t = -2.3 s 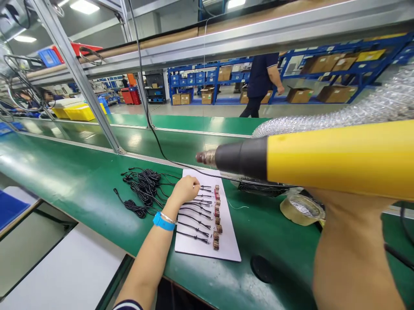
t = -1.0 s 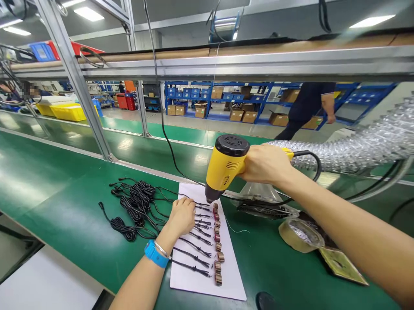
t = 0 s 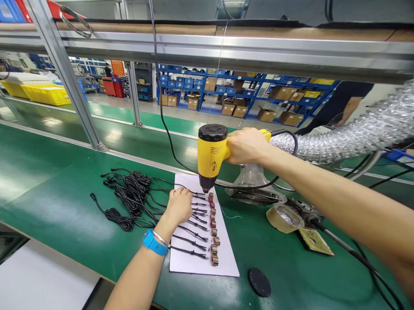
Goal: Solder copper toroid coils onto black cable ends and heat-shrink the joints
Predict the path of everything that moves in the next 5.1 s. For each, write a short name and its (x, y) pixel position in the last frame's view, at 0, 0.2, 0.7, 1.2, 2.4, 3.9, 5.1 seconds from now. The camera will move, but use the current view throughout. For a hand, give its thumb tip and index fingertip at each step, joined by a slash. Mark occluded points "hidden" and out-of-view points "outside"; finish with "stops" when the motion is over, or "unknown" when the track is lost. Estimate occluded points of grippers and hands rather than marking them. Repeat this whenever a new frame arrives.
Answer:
yellow heat gun: (212, 155) (213, 153) (214, 152) (218, 154) (219, 156) (222, 157) (222, 161)
right hand: (227, 156)/(231, 149) (228, 156)/(232, 149) (229, 156)/(233, 149) (234, 158)/(237, 151) (233, 160)/(235, 152) (236, 163)/(235, 154) unknown

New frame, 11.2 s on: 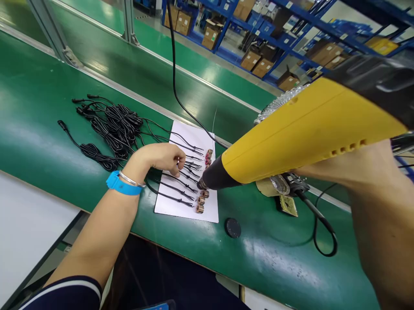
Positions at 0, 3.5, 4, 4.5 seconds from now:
yellow heat gun: (310, 129) hidden (247, 121) (263, 109)
left hand: (178, 174)/(179, 170) (137, 99)/(133, 108) stops

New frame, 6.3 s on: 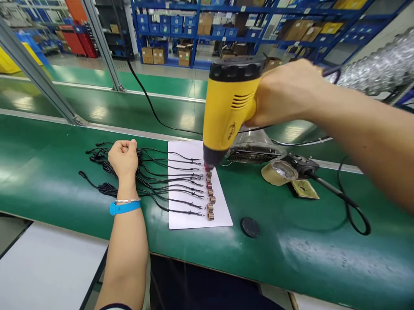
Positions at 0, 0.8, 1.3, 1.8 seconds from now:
left hand: (133, 141)/(132, 147) (136, 144)/(138, 153) (134, 148)/(137, 154) (122, 145)/(125, 153)

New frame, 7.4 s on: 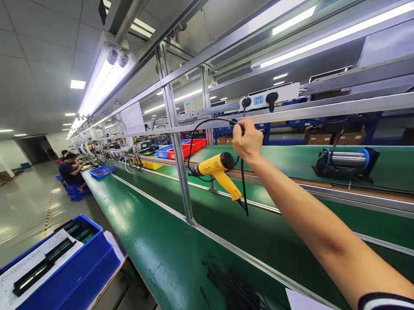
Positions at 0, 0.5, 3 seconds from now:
bunch of black cables with copper coils: (233, 287) (233, 287) (259, 269)
black heat gun power cord: (233, 121) (268, 143) (268, 143)
right hand: (237, 127)/(236, 128) (281, 166)/(285, 158) unknown

